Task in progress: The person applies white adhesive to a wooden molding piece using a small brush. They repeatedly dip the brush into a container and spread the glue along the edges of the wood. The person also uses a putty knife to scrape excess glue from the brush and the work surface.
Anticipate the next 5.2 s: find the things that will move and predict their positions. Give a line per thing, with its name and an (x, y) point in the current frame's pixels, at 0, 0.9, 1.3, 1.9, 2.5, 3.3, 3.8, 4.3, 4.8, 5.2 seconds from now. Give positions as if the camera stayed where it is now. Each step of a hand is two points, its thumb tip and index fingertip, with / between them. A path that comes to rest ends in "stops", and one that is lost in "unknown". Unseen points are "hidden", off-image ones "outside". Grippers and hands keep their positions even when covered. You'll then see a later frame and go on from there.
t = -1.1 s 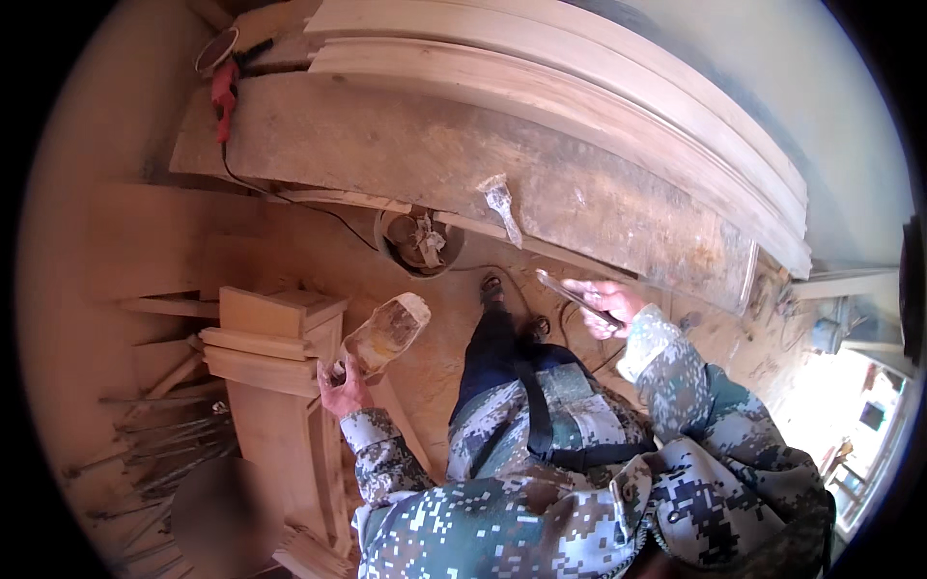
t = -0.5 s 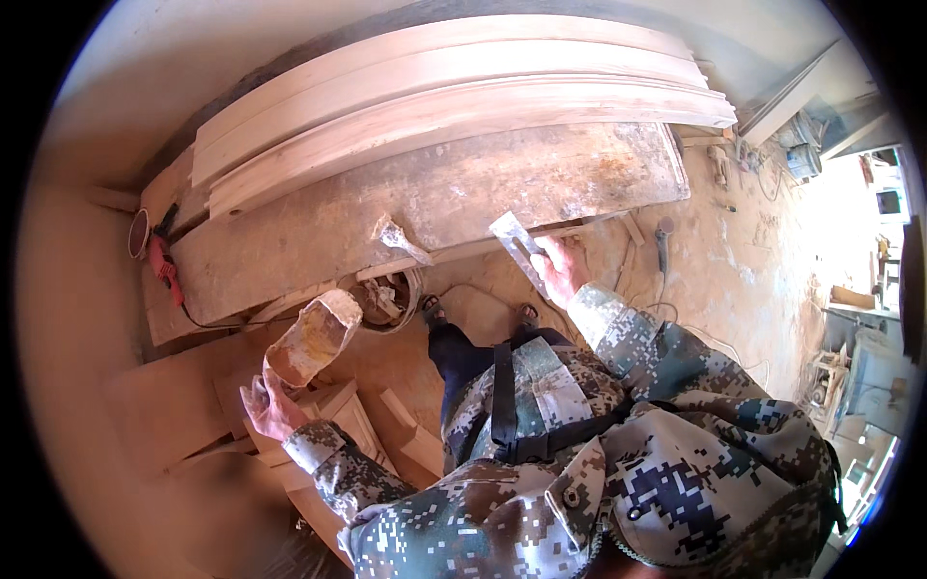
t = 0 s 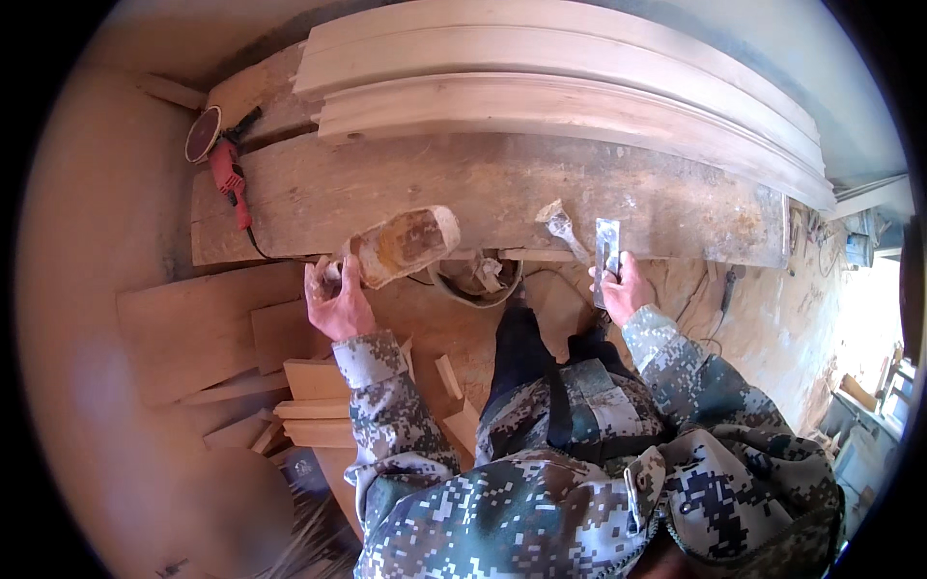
cut plastic bottle glue scoop: (401, 246) (443, 201) (492, 195) (483, 185) (474, 191) (483, 193) (493, 188) (477, 188) (485, 190) (489, 192)
flat metal putty knife: (607, 259) (655, 363) (631, 334) hidden hidden hidden hidden hidden hidden (508, 221)
left hand: (351, 259)/(324, 256) (417, 188)/(386, 166) (478, 185)/(457, 149) (477, 173)/(463, 150) (473, 174)/(466, 153) (476, 173)/(469, 148) (484, 174)/(477, 147) (470, 179)/(465, 152) (469, 179)/(461, 156) (464, 172)/(458, 156)
right hand: (608, 272)/(608, 265) (650, 367)/(650, 362) (636, 342)/(636, 327) (503, 215)/(495, 208) (503, 208)/(496, 205) (525, 210)/(535, 209) (528, 204)/(535, 209) (497, 218)/(504, 217) (516, 220)/(516, 222) (544, 245)/(521, 232)

